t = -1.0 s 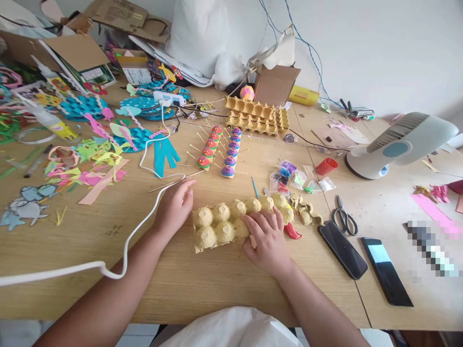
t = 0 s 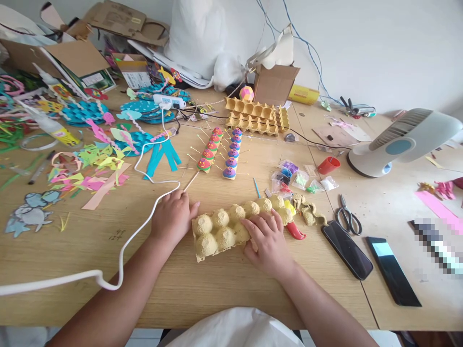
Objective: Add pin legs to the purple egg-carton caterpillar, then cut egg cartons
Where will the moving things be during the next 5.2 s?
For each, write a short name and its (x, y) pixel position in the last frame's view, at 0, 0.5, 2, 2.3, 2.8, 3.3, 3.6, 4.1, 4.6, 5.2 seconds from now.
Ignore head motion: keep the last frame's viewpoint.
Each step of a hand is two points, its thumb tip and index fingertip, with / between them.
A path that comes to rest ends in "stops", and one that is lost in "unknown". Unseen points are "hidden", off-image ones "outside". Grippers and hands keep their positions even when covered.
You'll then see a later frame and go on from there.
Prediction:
pale yellow two-row egg carton: (240, 225) (239, 226) (217, 232) (217, 233) (217, 229) (217, 225) (217, 225) (219, 226) (217, 225) (222, 238)
red-handled knife: (294, 229) (294, 229) (280, 208) (295, 203) (269, 206) (291, 202) (295, 209) (312, 221) stops
egg carton scrap: (310, 212) (310, 212) (311, 213) (320, 211) stops
yellow clay packet: (289, 207) (289, 207) (294, 203) (304, 200) (308, 204) stops
left hand: (198, 203)/(189, 200) (197, 202)/(188, 194) (216, 221)/(218, 203) (218, 221)/(218, 203) (214, 218)/(215, 201) (213, 215)/(213, 198) (214, 214)/(214, 198) (216, 214)/(217, 199) (214, 213)/(217, 200) (221, 227)/(224, 210)
right hand: (251, 240)/(240, 221) (251, 241)/(240, 222) (285, 215)/(279, 205) (298, 209)/(295, 199) (270, 209)/(262, 200) (292, 205)/(287, 196) (292, 209)/(288, 200) (250, 223)/(252, 206) (209, 275)/(204, 252) (272, 212)/(273, 200)

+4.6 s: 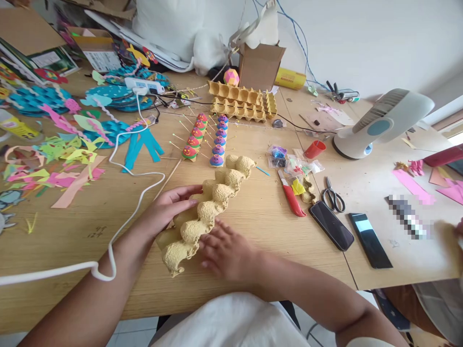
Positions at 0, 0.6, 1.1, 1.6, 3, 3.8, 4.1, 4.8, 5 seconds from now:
pale yellow two-row egg carton: (205, 212) (212, 224) (209, 214) (215, 226) (229, 201) stops
thin blue stick: (263, 171) (263, 171) (263, 171) (263, 171) (276, 186) hidden hidden hidden hidden
left hand: (201, 200)/(205, 188) (210, 214)/(213, 197) (205, 206)/(206, 189) (211, 217)/(216, 200) (226, 212)/(236, 200) stops
right hand: (201, 261)/(195, 240) (262, 197)/(263, 185) (222, 253)/(214, 229) (269, 182)/(268, 177) (276, 196)/(277, 197) (297, 186)/(291, 181) (294, 186)/(290, 182) (327, 144)/(323, 143) (322, 146)/(317, 147)

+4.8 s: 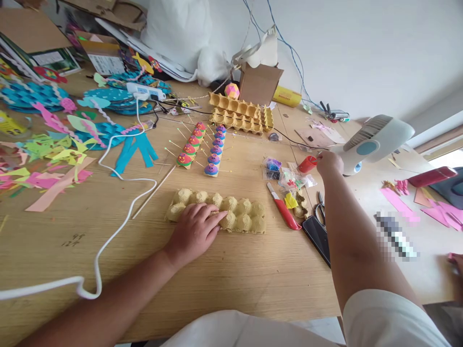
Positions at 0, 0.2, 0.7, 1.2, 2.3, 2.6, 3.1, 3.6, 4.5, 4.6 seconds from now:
right hand: (319, 160)/(316, 159) (314, 162)/(310, 161) (310, 162)/(308, 160) (305, 163)/(303, 165) (288, 170)/(288, 171) (289, 174)/(289, 173) (284, 184)/(286, 186) (281, 186)/(281, 183) (314, 152)/(312, 151) (317, 151)/(315, 150)

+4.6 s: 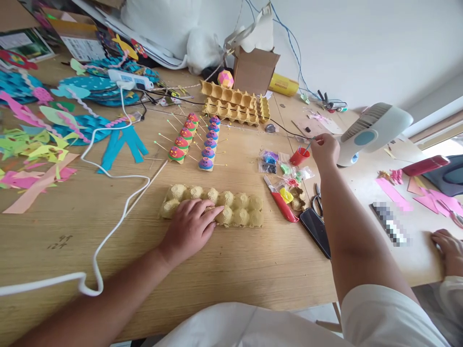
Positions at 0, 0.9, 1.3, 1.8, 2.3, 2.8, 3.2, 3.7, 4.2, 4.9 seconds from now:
pale yellow two-row egg carton: (213, 206) (213, 206) (212, 210) (212, 213) (216, 215) (230, 220) (238, 217) (253, 207) (252, 201) (250, 201)
red-handled knife: (279, 200) (276, 196) (280, 213) (270, 235) (264, 243) (275, 233) (283, 180) (280, 181) (273, 187) (260, 207)
left hand: (212, 219)/(222, 208) (212, 219)/(222, 208) (208, 222)/(223, 211) (206, 224)/(219, 216) (219, 230)/(227, 219) (223, 232)/(236, 222) (224, 226)/(241, 220) (246, 217)/(254, 210) (249, 224)/(254, 205) (248, 224)/(258, 198)
right hand: (315, 142)/(313, 140) (282, 203)/(284, 202) (278, 216)/(279, 215) (266, 239)/(266, 235) (266, 252)/(262, 240) (275, 246)/(271, 235) (283, 188)/(280, 180) (278, 189)/(278, 181) (269, 194)/(269, 183) (267, 195)/(263, 196)

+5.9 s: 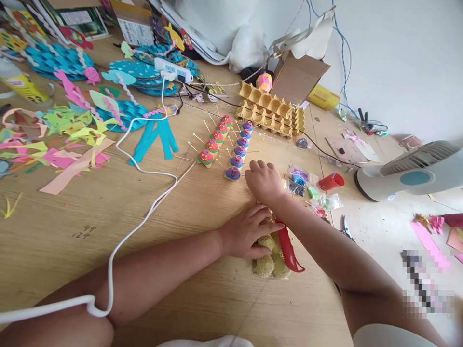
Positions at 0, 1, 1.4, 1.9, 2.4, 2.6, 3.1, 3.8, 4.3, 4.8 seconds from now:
left hand: (270, 253)/(283, 227) (270, 252)/(284, 226) (270, 253)/(284, 227) (271, 252)/(284, 227) (269, 229)/(271, 212) (249, 197)/(249, 194) (238, 194)/(241, 175) stops

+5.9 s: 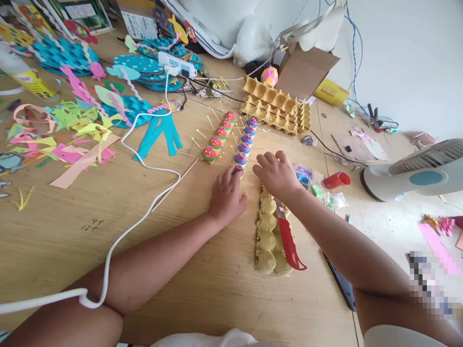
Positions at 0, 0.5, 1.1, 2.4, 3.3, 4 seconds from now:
right hand: (261, 169)/(259, 173) (257, 168)/(258, 172) (251, 165)/(252, 169) (251, 166)/(252, 171) (252, 167)/(253, 172) (267, 173)/(265, 167)

